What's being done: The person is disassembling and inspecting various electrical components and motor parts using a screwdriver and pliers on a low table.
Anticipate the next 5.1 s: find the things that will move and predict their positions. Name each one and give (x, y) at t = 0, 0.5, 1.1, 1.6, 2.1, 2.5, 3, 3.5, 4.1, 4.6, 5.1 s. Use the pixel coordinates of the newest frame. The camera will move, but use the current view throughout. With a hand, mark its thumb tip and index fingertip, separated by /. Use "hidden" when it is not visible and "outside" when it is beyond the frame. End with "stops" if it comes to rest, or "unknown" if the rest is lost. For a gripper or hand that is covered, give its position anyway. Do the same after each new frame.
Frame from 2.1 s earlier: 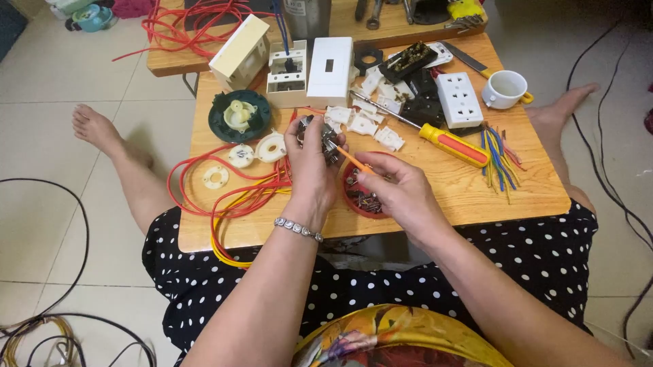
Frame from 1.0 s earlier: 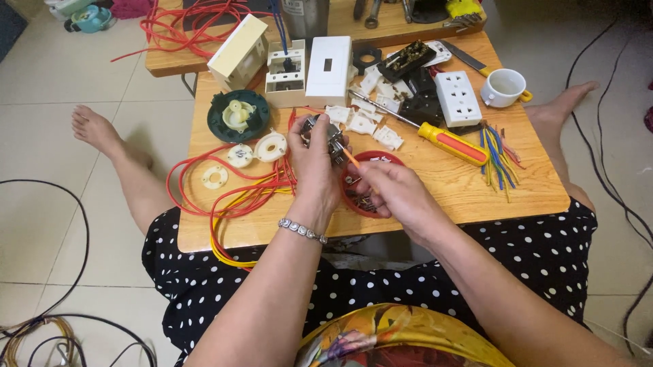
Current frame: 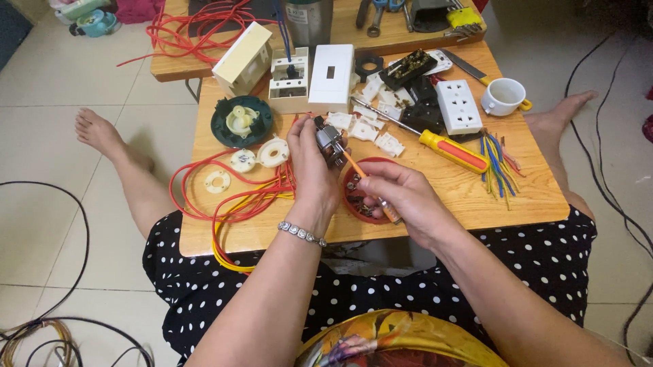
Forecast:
small orange screwdriver: (367, 181) (369, 180) (371, 187) (388, 166) (388, 168) (387, 168) (389, 180) (366, 182) stops
grey motor body (stator): (329, 141) (334, 140) (336, 143) (344, 142) (349, 141) (351, 143) (325, 141) (325, 145) stops
left hand: (307, 117)/(305, 116) (313, 118)/(311, 116) (315, 120)/(313, 118) (324, 121)/(319, 117) (335, 122)/(327, 114) (338, 124)/(329, 114) (311, 118)/(295, 117) (313, 122)/(298, 123) (313, 122)/(299, 124) (317, 121)/(303, 123) (319, 122)/(304, 123)
right hand: (359, 184)/(357, 168) (360, 181)/(361, 168) (365, 175)/(355, 173) (362, 152)/(362, 151) (360, 152)/(362, 152) (361, 156)/(364, 152) (369, 182)/(370, 163) (362, 181)/(357, 172) (357, 181)/(352, 171) (352, 185)/(353, 171) (360, 171)/(353, 177)

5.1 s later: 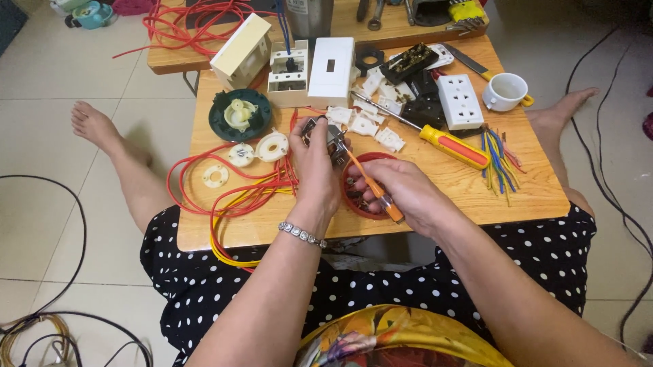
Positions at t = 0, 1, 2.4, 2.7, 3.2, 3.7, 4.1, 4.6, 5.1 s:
small orange screwdriver: (370, 182) (387, 150) (389, 146) (390, 165) (391, 166) (389, 166) (392, 164) (390, 165) (368, 178)
grey motor body (stator): (332, 141) (352, 138) (352, 137) (354, 137) (355, 137) (357, 138) (358, 138) (345, 139) (326, 145)
left hand: (322, 117)/(307, 117) (346, 118)/(331, 109) (345, 120)/(330, 108) (347, 119)/(332, 108) (346, 120)/(332, 109) (351, 122)/(338, 109) (355, 122)/(339, 109) (338, 117)/(326, 112) (319, 120)/(301, 123)
right hand: (363, 167)/(355, 173) (362, 151)/(364, 149) (364, 152)/(364, 153) (360, 150)/(366, 146) (362, 147)/(367, 146) (363, 154)/(367, 150) (364, 152)/(369, 148) (366, 158)/(367, 155) (366, 185)/(362, 165)

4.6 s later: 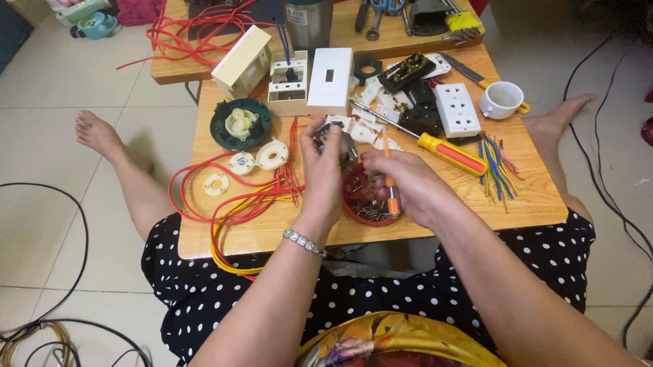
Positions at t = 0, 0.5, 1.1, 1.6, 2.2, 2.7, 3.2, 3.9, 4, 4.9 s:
small orange screwdriver: (389, 171) (368, 184) (372, 154) (388, 173) (374, 173) (375, 174) (386, 167) (386, 180) (387, 173) (407, 142)
grey motor body (stator): (344, 146) (325, 152) (331, 139) (319, 153) (322, 155) (321, 156) (319, 157) (351, 140) (362, 140) (377, 142)
left hand: (337, 125)/(325, 120) (318, 128)/(301, 130) (346, 134)/(318, 119) (320, 136)/(300, 133) (323, 139)/(302, 137) (321, 139)/(301, 136) (304, 138)/(299, 138) (338, 114)/(329, 102) (354, 121)/(342, 104) (363, 129)/(367, 118)
right hand: (365, 164)/(366, 161) (365, 191)/(361, 171) (357, 164)/(356, 161) (382, 187)/(380, 182) (374, 187)/(365, 184) (375, 188)/(365, 185) (382, 180)/(379, 169) (370, 141)/(362, 150) (378, 133)/(365, 151) (378, 136)/(386, 131)

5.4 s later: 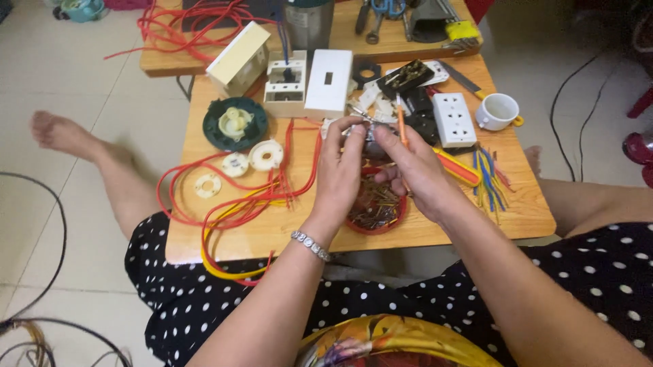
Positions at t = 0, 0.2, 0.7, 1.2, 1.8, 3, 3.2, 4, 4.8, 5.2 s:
small orange screwdriver: (403, 137) (400, 129) (386, 124) (383, 125) (381, 129) (377, 137) (385, 134) (386, 126) stops
grey motor body (stator): (372, 143) (372, 134) (365, 123) (362, 124) (358, 130) (353, 140) (361, 139) (363, 134) stops
metal motor end bracket: hidden hidden hidden hidden hidden hidden (306, 135) (285, 128) (282, 130) (280, 131)
left hand: (357, 124)/(360, 118) (356, 119)/(357, 114) (351, 107)/(352, 128) (343, 110)/(345, 130) (341, 114)/(341, 138) (335, 117)/(340, 139) (324, 117)/(314, 124) (294, 141)/(282, 120) (281, 141)/(280, 126) (352, 112)/(343, 101)
right hand: (376, 128)/(379, 129) (371, 121)/(375, 120) (355, 131)/(363, 121) (351, 134)/(355, 124) (351, 140)/(355, 128) (347, 146)/(352, 133) (353, 144)/(359, 132) (358, 137)/(364, 127) stops

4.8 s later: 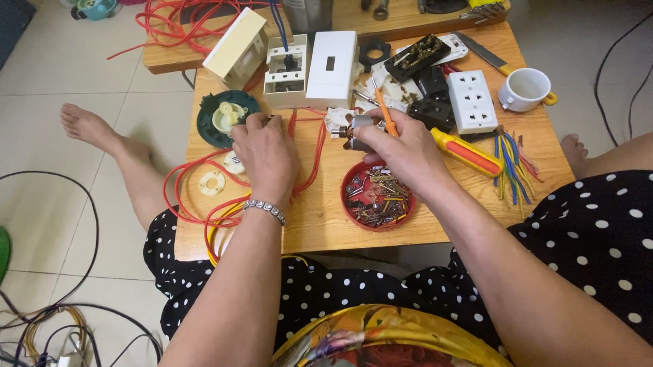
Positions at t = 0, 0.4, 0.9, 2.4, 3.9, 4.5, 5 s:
small orange screwdriver: (388, 119) (391, 119) (391, 117) (399, 111) (377, 121) stops
grey motor body (stator): (362, 128) (363, 125) (349, 124) (282, 111) (276, 114) stops
motor rotor with shaft: (343, 131) (348, 127) (333, 128) (365, 117) (263, 151) (262, 146) (273, 149)
left hand: (283, 134)/(282, 118) (347, 105)/(342, 90) (365, 149)/(345, 98) (298, 130)/(277, 88) (278, 155)/(262, 139) (266, 157)/(262, 135) (272, 158)/(271, 144)
right hand: (355, 133)/(365, 118) (355, 128)/(364, 117) (356, 119)/(366, 106) (364, 115)/(375, 105) (360, 118)/(361, 117) stops

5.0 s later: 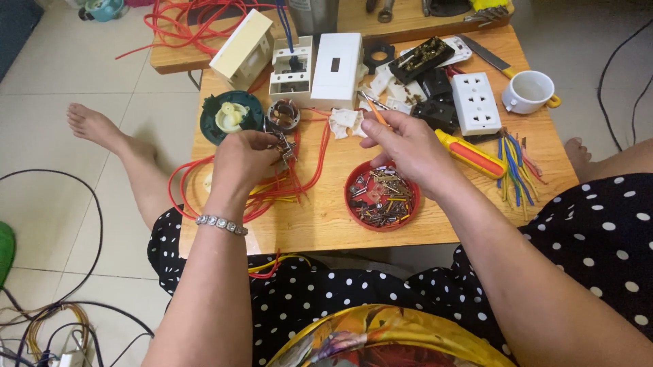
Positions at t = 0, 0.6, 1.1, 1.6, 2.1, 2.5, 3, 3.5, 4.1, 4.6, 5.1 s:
small orange screwdriver: (384, 122) (383, 123) (385, 124) (412, 148) (419, 137) (420, 129) (417, 127) (414, 123) (415, 121) (417, 119) (425, 82)
round red dish of screws: (382, 195) (382, 195) (382, 195) (384, 196) (387, 173) (388, 169) stops
cream plastic electrical box: (243, 50) (243, 50) (243, 50) (243, 50) (243, 50) (243, 50) (243, 50) (243, 50) (246, 44) (214, 24) (360, 100)
left hand: (278, 159)/(277, 145) (289, 151)/(279, 137) (345, 154)/(345, 135) (365, 180)/(363, 168) (366, 159)/(364, 142) (371, 151)/(358, 134) (352, 132)/(335, 116) (299, 86)/(279, 67) (247, 76)/(214, 48) (208, 37)/(217, 58) (356, 136)/(345, 128)
right hand: (366, 121)/(367, 120) (366, 123)/(367, 121) (369, 137)/(368, 126) (394, 171)/(401, 163) (409, 158)/(416, 152) (411, 145)/(417, 145) (408, 139)/(412, 141) (405, 135)/(408, 138) (403, 131)/(404, 134) (404, 130)/(404, 130) (421, 86)/(410, 103)

